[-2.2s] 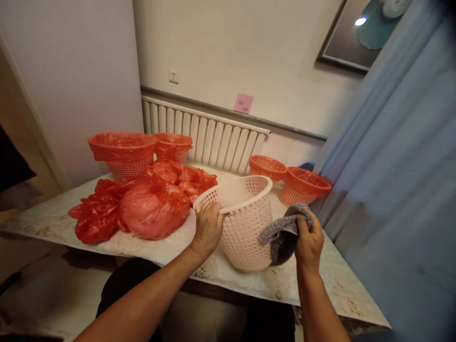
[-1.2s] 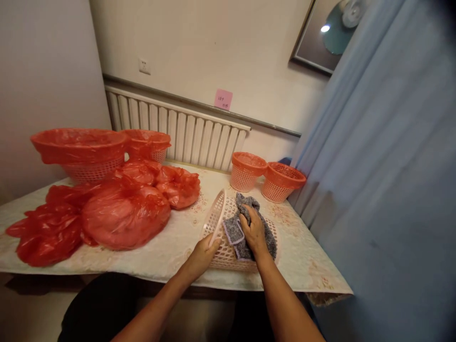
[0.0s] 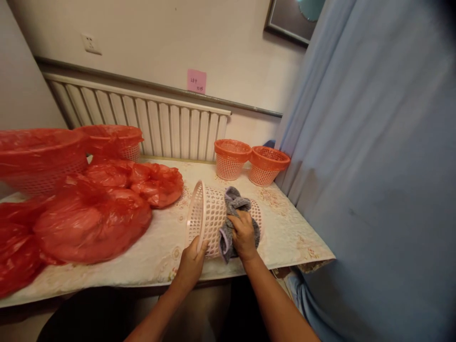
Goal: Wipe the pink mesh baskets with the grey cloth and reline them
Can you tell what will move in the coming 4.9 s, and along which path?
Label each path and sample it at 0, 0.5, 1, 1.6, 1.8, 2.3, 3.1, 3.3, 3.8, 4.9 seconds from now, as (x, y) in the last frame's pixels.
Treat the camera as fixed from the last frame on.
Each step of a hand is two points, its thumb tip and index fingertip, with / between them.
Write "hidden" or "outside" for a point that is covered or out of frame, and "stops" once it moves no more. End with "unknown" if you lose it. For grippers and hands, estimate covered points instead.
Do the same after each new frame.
pale pink mesh basket: (224, 221) (225, 219) (222, 230) (220, 227) (217, 226) (217, 225) (221, 227) (215, 225) stops
grey cloth: (237, 220) (255, 229) (213, 232) (211, 230) (226, 227) (246, 228) (204, 228) (229, 228) (241, 222) (251, 230)
left hand: (208, 240)/(211, 242) (208, 237)/(210, 242) (204, 249)/(206, 240) (196, 255)/(201, 247) (194, 249)/(198, 247) (195, 245)/(198, 245) (190, 253)/(194, 250) (193, 244)/(196, 242) (195, 245)/(197, 247) (193, 247)/(196, 238)
right hand: (235, 225)/(227, 217) (255, 227)/(255, 215) (206, 231)/(195, 212) (204, 233)/(192, 214) (224, 235)/(213, 218) (244, 218)/(241, 204) (197, 233)/(186, 213) (231, 224)/(223, 208) (237, 212)/(235, 197) (252, 223)/(248, 208)

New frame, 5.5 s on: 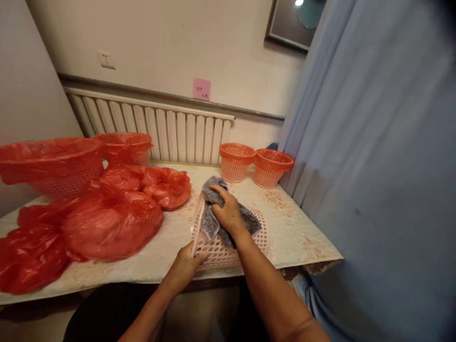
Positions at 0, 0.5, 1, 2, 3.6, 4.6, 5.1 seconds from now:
grey cloth: (225, 211) (215, 227) (261, 231) (213, 230) (211, 227) (219, 213) (210, 227)
right hand: (219, 205)/(212, 188) (205, 235)/(194, 218) (261, 224)/(255, 210) (204, 242)/(192, 229) (200, 239)/(189, 225) (212, 212)/(200, 199) (201, 243)/(191, 233)

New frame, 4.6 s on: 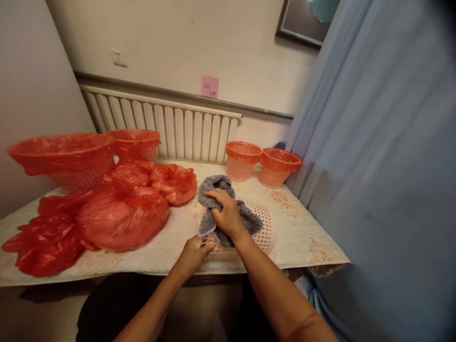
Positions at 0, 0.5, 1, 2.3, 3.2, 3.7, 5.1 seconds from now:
pale pink mesh basket: (235, 229) (234, 224) (233, 219) (239, 221) (236, 228) (237, 223) (239, 223)
grey cloth: (225, 209) (216, 222) (265, 229) (223, 224) (232, 206) (214, 220) (216, 222)
right hand: (218, 208)/(207, 194) (207, 237)/(197, 228) (269, 224)/(267, 210) (218, 234)/(208, 225) (223, 196)/(219, 181) (207, 234)/(196, 222) (210, 240)/(197, 226)

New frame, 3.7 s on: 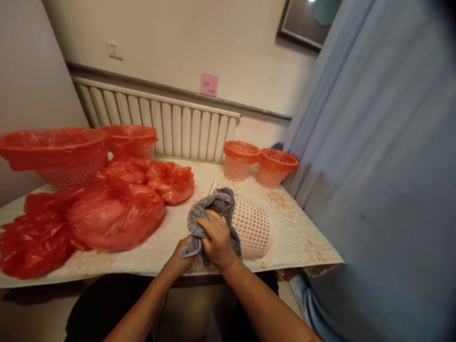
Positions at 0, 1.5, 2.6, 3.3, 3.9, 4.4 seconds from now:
grey cloth: (212, 220) (214, 223) (217, 221) (245, 222) (235, 212) (213, 224)
right hand: (205, 236)/(194, 222) (207, 241)/(194, 227) (212, 228)/(201, 213) (247, 221)/(241, 204) (230, 202)/(225, 188) (209, 242)/(193, 228)

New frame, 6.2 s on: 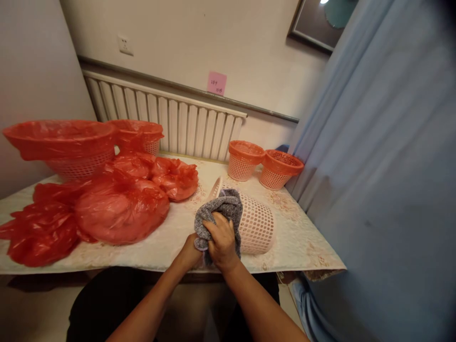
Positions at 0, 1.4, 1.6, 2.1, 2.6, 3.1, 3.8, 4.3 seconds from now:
pale pink mesh basket: (239, 219) (241, 223) (238, 223) (233, 221) (242, 224) (235, 221) (237, 229) (241, 227)
grey cloth: (219, 221) (222, 221) (237, 221) (260, 223) (220, 225) (251, 229) (243, 213) (220, 226)
left hand: (211, 238)/(213, 239) (213, 240)/(215, 240) (214, 243)/(217, 235) (215, 248)/(219, 242) (211, 235)/(212, 233) (214, 244)/(217, 236) (220, 249)/(220, 246) (208, 250)/(211, 242)
right hand: (214, 234)/(203, 222) (218, 236)/(205, 222) (239, 220)/(232, 204) (261, 214)/(261, 201) (213, 244)/(201, 231) (251, 227)/(246, 211) (236, 207)/(230, 191) (214, 247)/(199, 233)

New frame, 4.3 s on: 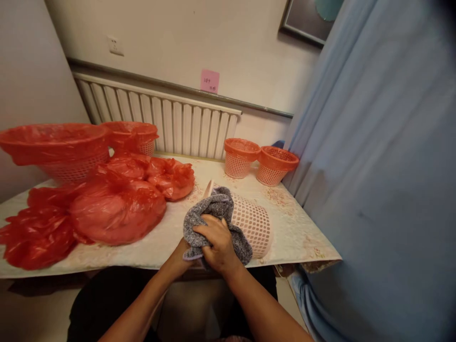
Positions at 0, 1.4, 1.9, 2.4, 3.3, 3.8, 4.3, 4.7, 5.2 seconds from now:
grey cloth: (214, 222) (220, 215) (219, 210) (215, 216) (227, 211) (218, 218) (232, 222) (264, 234) (220, 211)
right hand: (209, 243)/(193, 230) (208, 220)/(197, 206) (207, 213)/(197, 201) (207, 231)/(197, 224) (220, 211)/(213, 197) (209, 227)/(197, 212) (231, 233)/(220, 217) (267, 228)/(268, 214) (213, 210)/(204, 198)

